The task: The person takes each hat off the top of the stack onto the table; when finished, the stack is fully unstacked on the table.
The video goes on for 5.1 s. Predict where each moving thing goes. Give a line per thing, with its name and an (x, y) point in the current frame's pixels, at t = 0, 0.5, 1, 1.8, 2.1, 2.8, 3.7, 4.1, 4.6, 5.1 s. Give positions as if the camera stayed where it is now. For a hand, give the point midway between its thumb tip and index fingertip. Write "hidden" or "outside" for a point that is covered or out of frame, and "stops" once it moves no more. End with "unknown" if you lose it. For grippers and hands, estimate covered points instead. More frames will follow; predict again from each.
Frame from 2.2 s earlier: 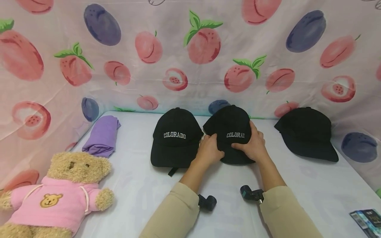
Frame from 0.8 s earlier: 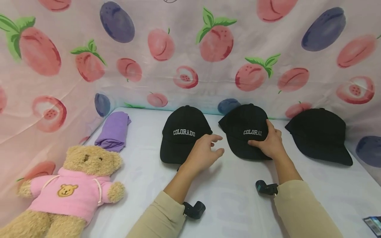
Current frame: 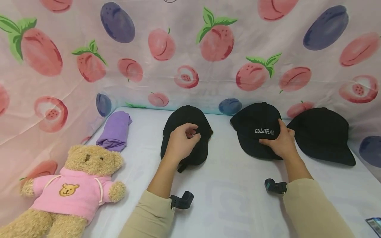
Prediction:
black COLORADO cap: (258, 130) (266, 129) (271, 129) (276, 129) stops
left hand: (200, 131) (176, 124) (167, 127) (170, 131) (170, 134) stops
right hand: (271, 129) (279, 129) (285, 129) (290, 128) (290, 128) (288, 126) (275, 125) (268, 124) (257, 123) (237, 124)

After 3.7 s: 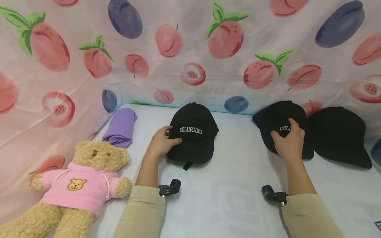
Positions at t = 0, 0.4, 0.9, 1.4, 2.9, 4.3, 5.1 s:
right hand: (283, 125) (276, 123) (264, 123) (244, 123) (214, 127) (210, 134) (209, 133)

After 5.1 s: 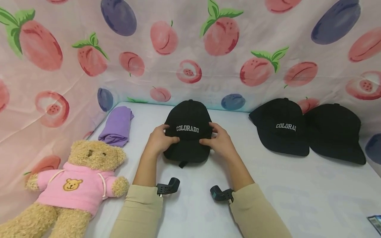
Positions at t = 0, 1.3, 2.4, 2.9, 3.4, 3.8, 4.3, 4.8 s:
black COLORADO cap: (188, 130) (195, 121) (206, 116) (211, 113) (214, 113) (219, 113) (226, 113) (232, 115)
left hand: (174, 131) (182, 122) (191, 118) (195, 115) (198, 115) (203, 115) (210, 116) (216, 118)
right hand: (206, 131) (216, 119) (227, 113) (232, 111) (236, 110) (240, 110) (248, 110) (253, 112)

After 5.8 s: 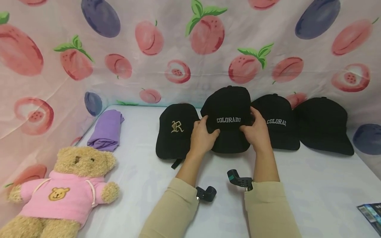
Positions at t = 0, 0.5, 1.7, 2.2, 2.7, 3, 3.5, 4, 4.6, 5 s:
left hand: (214, 121) (214, 124) (217, 122) (220, 123) (221, 124) stops

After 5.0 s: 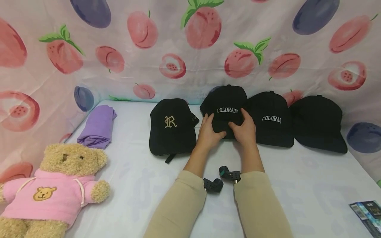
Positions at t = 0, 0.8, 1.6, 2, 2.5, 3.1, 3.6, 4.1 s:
left hand: (220, 122) (219, 117) (212, 112) (208, 111) (199, 111) (190, 109) (176, 107) (164, 114)
right hand: (238, 115) (236, 110) (232, 104) (224, 105) (216, 106) (210, 107) unknown

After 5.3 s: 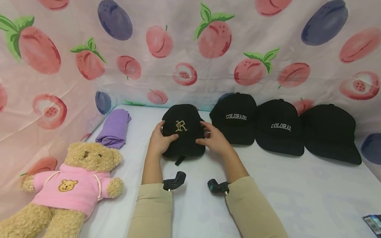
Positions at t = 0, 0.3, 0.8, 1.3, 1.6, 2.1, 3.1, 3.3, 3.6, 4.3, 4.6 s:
black cap with gold R: (182, 130) (182, 129) (184, 129) (184, 128) (185, 127) (185, 123) (187, 117) (187, 116) (186, 116) (189, 115) (190, 116)
left hand: (172, 127) (172, 127) (174, 126) (174, 125) (175, 125) (175, 120) (177, 114) (177, 113) (176, 112) (179, 113) (181, 114)
right hand: (199, 130) (199, 130) (199, 129) (199, 129) (200, 127) (200, 124) (201, 118) (200, 117) (200, 117) (203, 117) (204, 119)

